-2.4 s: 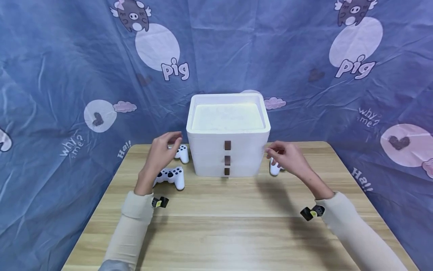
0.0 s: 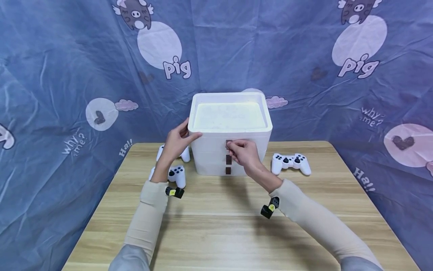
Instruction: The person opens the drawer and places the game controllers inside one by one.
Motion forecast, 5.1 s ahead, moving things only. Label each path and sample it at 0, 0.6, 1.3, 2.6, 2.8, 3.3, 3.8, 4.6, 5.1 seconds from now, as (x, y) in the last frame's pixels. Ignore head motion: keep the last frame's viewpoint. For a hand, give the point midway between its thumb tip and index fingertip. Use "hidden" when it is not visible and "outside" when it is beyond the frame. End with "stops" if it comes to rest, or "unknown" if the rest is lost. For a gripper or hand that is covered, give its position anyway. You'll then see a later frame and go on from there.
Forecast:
white drawer with brown tab: (226, 143) (230, 147) (230, 157) (232, 164) stops
right hand: (231, 146) (231, 153) (232, 168) (234, 187) (236, 187) (254, 177) (283, 150) (291, 150) (293, 157)

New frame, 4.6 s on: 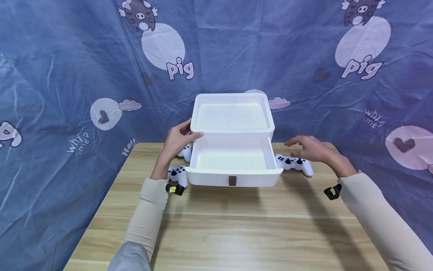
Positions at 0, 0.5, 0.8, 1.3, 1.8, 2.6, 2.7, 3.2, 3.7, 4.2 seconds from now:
white game controller: (294, 163) (294, 163) (294, 162) (295, 164) (295, 163) (297, 157) (298, 156) (300, 148) (301, 142) (304, 136)
right hand: (293, 151) (295, 158) (294, 161) (295, 166) (296, 166) (299, 160) (300, 158) (302, 151) (301, 148) (301, 140)

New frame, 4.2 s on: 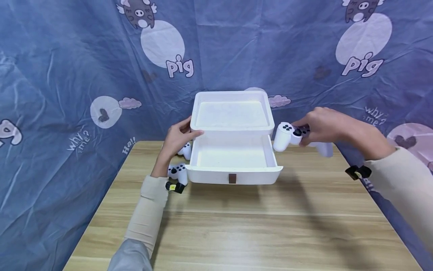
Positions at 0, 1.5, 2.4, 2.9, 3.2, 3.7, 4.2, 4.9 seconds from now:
white game controller: (303, 135) (260, 130) (236, 145) (234, 150) (231, 151) stops
right hand: (301, 138) (260, 135) (236, 148) (235, 154) (232, 156) (229, 153) (236, 148) (250, 153)

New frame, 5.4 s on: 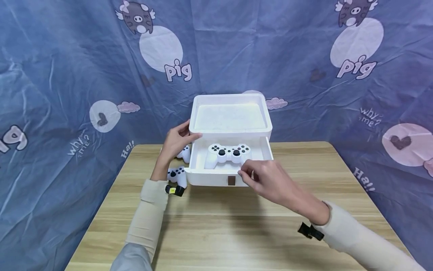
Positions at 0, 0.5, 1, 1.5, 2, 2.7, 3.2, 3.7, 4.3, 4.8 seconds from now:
white drawer with brown tab: (232, 169) (232, 169) (232, 169) (232, 169) (233, 167) (231, 150) (229, 144) stops
right hand: (246, 177) (242, 188) (237, 191) (231, 183) (232, 181) (231, 157) (231, 147) (230, 146) (241, 160) (235, 160)

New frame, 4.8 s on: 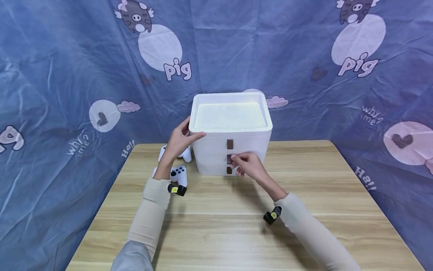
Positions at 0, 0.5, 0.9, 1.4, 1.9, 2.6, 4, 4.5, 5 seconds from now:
white drawer with brown tab: (229, 159) (229, 159) (230, 161) (230, 164) (231, 169) (231, 176) stops
left hand: (201, 122) (200, 123) (200, 123) (200, 123) (199, 123) (199, 123) (197, 130) (186, 141) (179, 150)
right hand: (236, 159) (232, 159) (232, 161) (232, 171) (232, 183) (234, 197) (244, 192) (273, 144) (280, 126)

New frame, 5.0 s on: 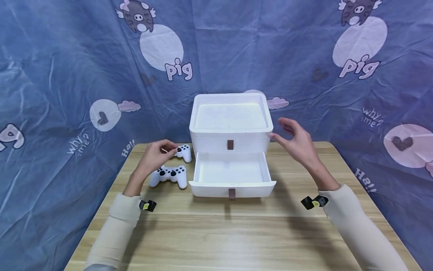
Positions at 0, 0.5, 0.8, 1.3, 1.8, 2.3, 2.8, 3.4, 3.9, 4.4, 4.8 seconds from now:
white game controller: (168, 174) (168, 174) (168, 174) (168, 174) (168, 174) (168, 174) (168, 174) (165, 166) (171, 157) (190, 156) (206, 157)
left hand: (179, 150) (175, 160) (174, 167) (176, 174) (176, 176) (176, 176) (174, 177) (170, 166) (177, 157) (195, 157) (209, 158)
right hand: (280, 127) (274, 124) (269, 124) stops

